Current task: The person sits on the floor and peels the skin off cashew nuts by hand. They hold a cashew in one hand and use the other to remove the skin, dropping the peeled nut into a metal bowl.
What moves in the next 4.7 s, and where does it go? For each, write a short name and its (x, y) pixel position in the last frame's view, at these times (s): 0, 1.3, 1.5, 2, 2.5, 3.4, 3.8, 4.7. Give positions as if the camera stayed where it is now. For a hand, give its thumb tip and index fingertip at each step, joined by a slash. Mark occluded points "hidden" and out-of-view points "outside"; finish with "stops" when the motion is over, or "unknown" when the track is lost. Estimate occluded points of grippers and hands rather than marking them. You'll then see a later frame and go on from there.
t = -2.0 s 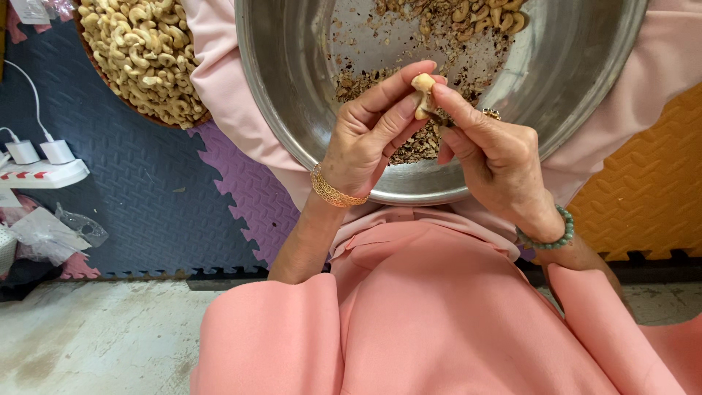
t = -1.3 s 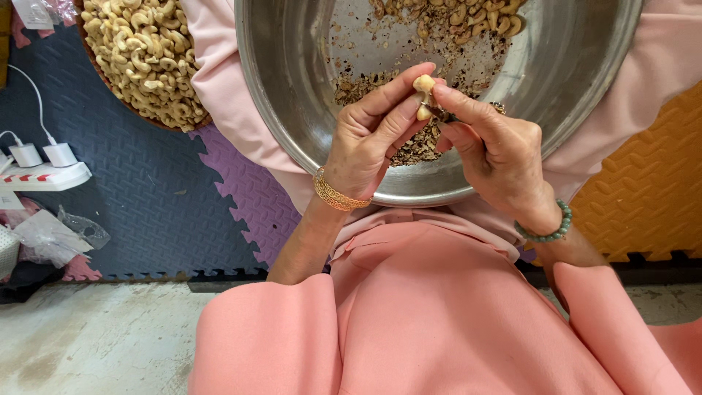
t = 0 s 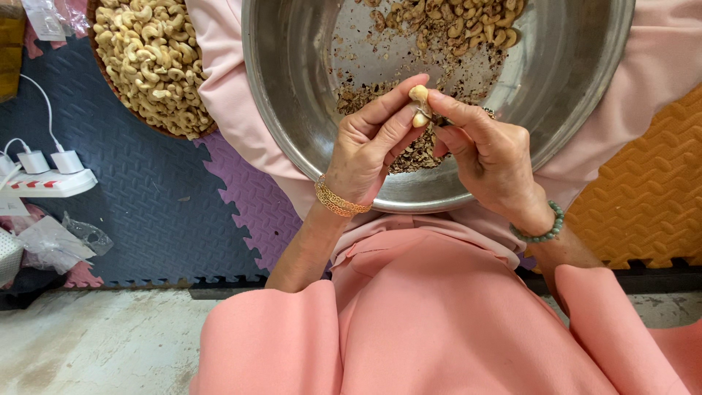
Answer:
small black-handled peeling knife: (440, 121) (481, 117) (490, 113) (463, 128) (461, 126) (462, 127) (461, 123) (475, 105)
cashew nut: (419, 105) (442, 110) (445, 122) (435, 106) (433, 110) (435, 109) (435, 109) (427, 99)
left hand: (414, 116)/(418, 80) (419, 116)/(429, 96) (424, 128)/(437, 101) (419, 121)/(428, 89) (418, 122)/(424, 94) (422, 120)/(428, 93) (421, 119)/(426, 92) (409, 114)/(412, 78)
right hand: (445, 127)/(435, 99) (450, 121)/(457, 97) (461, 116)/(458, 96) (467, 138)/(462, 91) (465, 136)/(456, 91) (467, 135)/(457, 88) (466, 131)/(457, 87) (478, 112)/(462, 78)

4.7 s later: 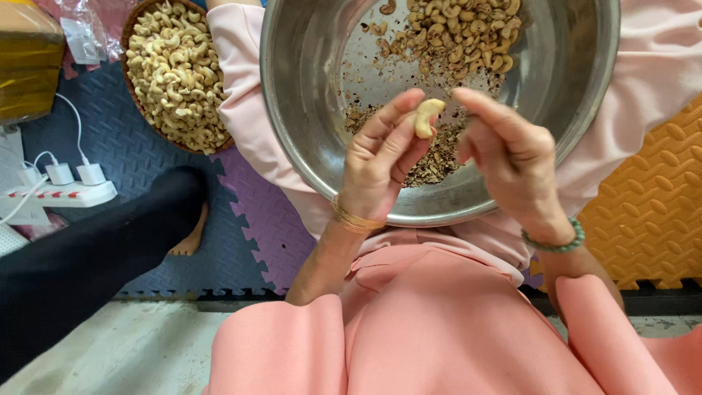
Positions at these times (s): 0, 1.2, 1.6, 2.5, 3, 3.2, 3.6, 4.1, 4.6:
small black-handled peeling knife: (469, 121) (464, 128) (473, 133) (487, 109) (473, 121) (470, 110) (448, 119) (441, 128) (442, 129)
cashew nut: (426, 115) (176, 84) hidden hidden hidden hidden hidden hidden hidden
cashew nut: hidden hidden hidden (421, 70) (433, 118) (424, 112) (419, 101) stops
left hand: (409, 129)/(412, 97) (178, 90)/(174, 80) (273, 38)/(271, 25) (421, 78)/(426, 66) (420, 116)/(435, 104) (411, 115)/(424, 100) (410, 110)/(415, 88) (415, 116)/(409, 94) (417, 119)/(408, 102)
right hand: (472, 127)/(457, 96) (440, 125)/(454, 147) (444, 115)/(450, 122) (465, 98)/(466, 71) (454, 115)/(449, 86) (463, 122)/(451, 88) (449, 129)/(437, 93) (442, 135)/(440, 88) (439, 137)/(439, 94)

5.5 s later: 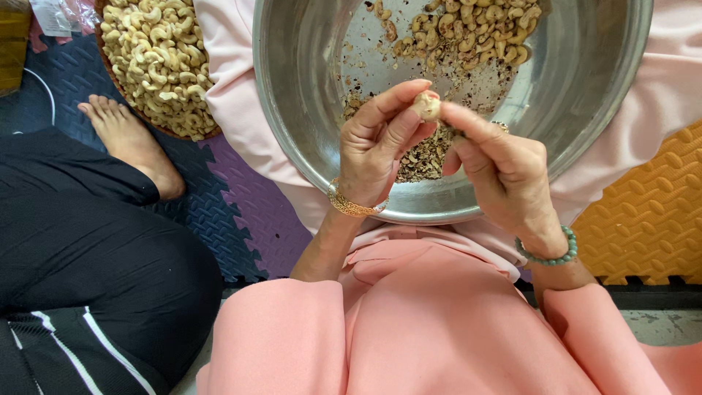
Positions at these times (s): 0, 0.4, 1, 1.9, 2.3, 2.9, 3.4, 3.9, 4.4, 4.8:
small black-handled peeling knife: (458, 134) (453, 142) (452, 138) (488, 123) (478, 141) (474, 129) (452, 133) stops
cashew nut: (427, 105) (430, 116) (430, 120) (424, 109) (416, 120) (435, 134) (430, 120) (428, 122) stops
left hand: (416, 114)/(419, 84) (416, 114)/(434, 90) (420, 117)/(440, 98) (414, 106)/(435, 83) (413, 109)/(435, 72) (431, 129)/(449, 100) (417, 127)/(428, 102) stops
right hand: (461, 140)/(447, 109) (453, 149)/(445, 110) (459, 148)/(445, 115) (489, 126)/(475, 99) (450, 141)/(454, 105) (445, 118)/(446, 107) (458, 140)/(441, 113) (459, 143)/(442, 114) stops

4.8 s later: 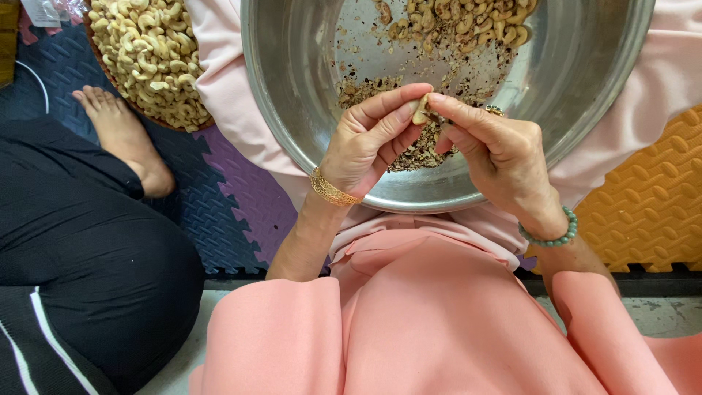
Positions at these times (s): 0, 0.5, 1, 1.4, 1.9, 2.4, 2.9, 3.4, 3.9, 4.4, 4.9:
small black-handled peeling knife: (445, 121) (445, 118) (439, 120) (462, 125) (438, 114) (438, 112) (443, 113) (434, 113) (470, 124) (471, 115) (472, 108)
cashew nut: (421, 110) (423, 115) (424, 118) (408, 114) (415, 98) (417, 98) (415, 102) (412, 100) (394, 97) hidden hidden
left hand: (410, 113)/(423, 88) (413, 122)/(424, 92) (413, 119)/(423, 97) (396, 116)/(410, 88) (403, 114)/(419, 80) (407, 114)/(417, 81) (401, 113)/(414, 88) (402, 109)/(410, 83) (377, 112)/(381, 78) (146, 30)/(142, 18) outside
right hand: (452, 127)/(436, 103) (451, 125)/(439, 105) (440, 117)/(428, 103) (464, 111)/(447, 95) (445, 122)/(429, 91) (443, 116)/(430, 92) (439, 118)/(421, 92) (436, 119)/(421, 89) (466, 105)/(455, 76) (477, 100)/(464, 62) (445, 104)/(463, 130)

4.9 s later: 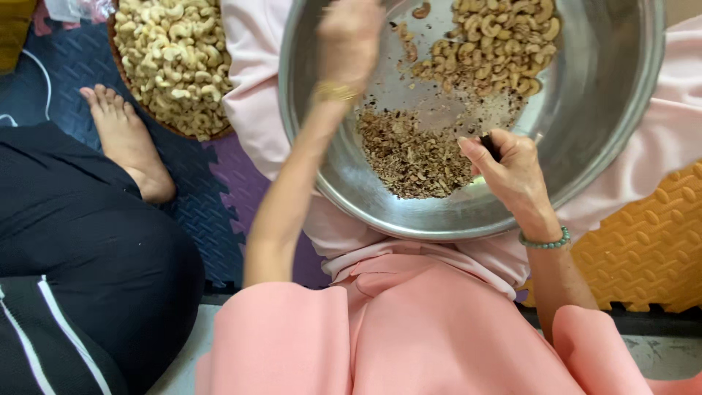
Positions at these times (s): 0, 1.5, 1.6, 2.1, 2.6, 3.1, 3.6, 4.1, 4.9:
small black-handled peeling knife: (489, 147) (518, 144) (512, 136) (499, 130) (505, 131) (520, 126) (506, 143) (505, 145) (503, 124)
cashew nut: hidden (466, 46) (467, 80) (482, 111) (489, 115) (491, 123) (493, 121) (494, 124) (442, 68)
left hand: (369, 13)/outside (455, 58)/(461, 39) (451, 91)/(462, 69) (475, 131)/(480, 101) (484, 135)/(484, 110) (479, 139)/(484, 110) (477, 142)/(484, 114) (478, 146)/(486, 119) (432, 82)/(435, 55)
right hand: (464, 141)/(479, 167) (517, 134)/(510, 103) (510, 139)/(503, 105) (499, 143)/(503, 108) (507, 139)/(509, 111) (518, 133)/(525, 98) (511, 152)/(516, 115) (508, 155)/(513, 121) (495, 134)/(491, 106)

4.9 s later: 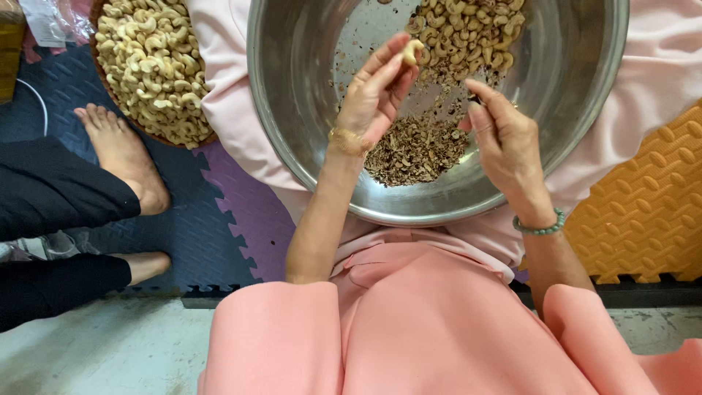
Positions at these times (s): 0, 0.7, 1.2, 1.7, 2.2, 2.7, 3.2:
small black-handled peeling knife: (476, 101) (448, 122) (453, 127) (496, 144) (470, 116) (478, 112) (461, 86)
cashew nut: (412, 52) (427, 95) (432, 104) (428, 108) (377, 28) (383, 35) (390, 42)
left hand: (403, 66)/(403, 39) (414, 103)/(430, 76) (419, 108)/(435, 85) (418, 112)/(429, 92) (412, 104)/(422, 86) (374, 10)/(369, 21) (398, 54)/(397, 27)
right hand: (469, 112)/(463, 84) (457, 131)/(444, 107) (455, 136)/(453, 98) (462, 119)/(441, 96) (473, 122)/(464, 93) (454, 111)/(458, 88) (456, 94)/(449, 69)

